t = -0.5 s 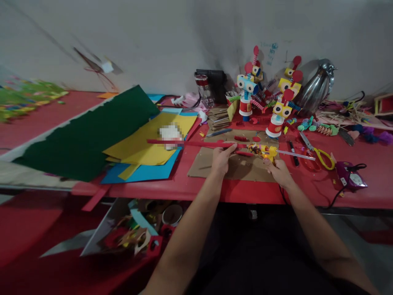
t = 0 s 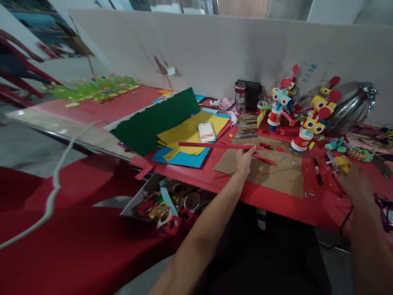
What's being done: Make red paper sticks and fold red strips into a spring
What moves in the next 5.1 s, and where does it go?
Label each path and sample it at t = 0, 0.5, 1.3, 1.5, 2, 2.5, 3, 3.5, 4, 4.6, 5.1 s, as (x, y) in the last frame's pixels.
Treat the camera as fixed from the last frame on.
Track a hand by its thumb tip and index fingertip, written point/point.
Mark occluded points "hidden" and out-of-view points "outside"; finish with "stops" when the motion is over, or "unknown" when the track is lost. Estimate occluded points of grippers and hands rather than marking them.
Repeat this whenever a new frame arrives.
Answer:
long red paper strip: (218, 146) (213, 150) (225, 143) (228, 143) (233, 144) (235, 144) (234, 144) (233, 144) (232, 145) (234, 144) (236, 141)
long red paper strip: (255, 156) (255, 156) (315, 92) (308, 96) (289, 110) (286, 113) (284, 112) (283, 116) (287, 112) (287, 113) (290, 119)
yellow hot glue gun: (322, 171) (351, 177) stops
left hand: (257, 146)/(254, 147) (249, 140)/(247, 145) (261, 147)/(259, 148) (263, 150)/(261, 150) (264, 150)/(261, 151) (265, 151)/(262, 151) (265, 151)/(261, 151) (267, 155)/(262, 153) (268, 155)/(263, 153) (269, 157)/(264, 154) (268, 158)/(262, 155)

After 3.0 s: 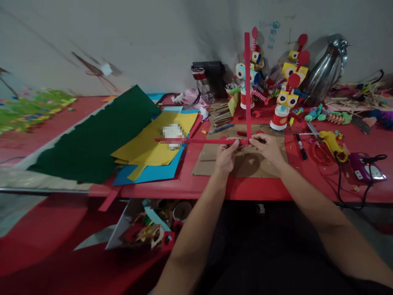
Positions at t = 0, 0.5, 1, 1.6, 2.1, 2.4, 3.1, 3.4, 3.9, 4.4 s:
long red paper strip: (201, 141) (201, 140) (199, 142) (203, 140) (204, 137) (205, 136) (207, 125) (202, 119) (198, 110) (189, 131)
long red paper strip: (248, 88) (248, 92) (251, 87) (252, 89) (257, 95) (263, 86) (274, 88) (279, 91) (279, 102) (282, 106)
left hand: (240, 140)/(238, 140) (244, 143)/(239, 142) (244, 142)/(241, 142) (246, 145)/(242, 142) (246, 146)/(240, 144) (246, 146)/(240, 144) (244, 145)/(236, 140) stops

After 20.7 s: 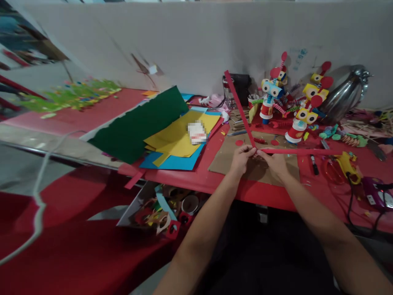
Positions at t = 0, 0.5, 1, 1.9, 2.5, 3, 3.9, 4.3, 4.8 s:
long red paper strip: (240, 109) (244, 118) (236, 111) (247, 110) (266, 191) (270, 189) (274, 190) (291, 160) (291, 163)
long red paper strip: (299, 152) (299, 139) (295, 151) (300, 142) (295, 148) (296, 146) (281, 117) (235, 112) (231, 115)

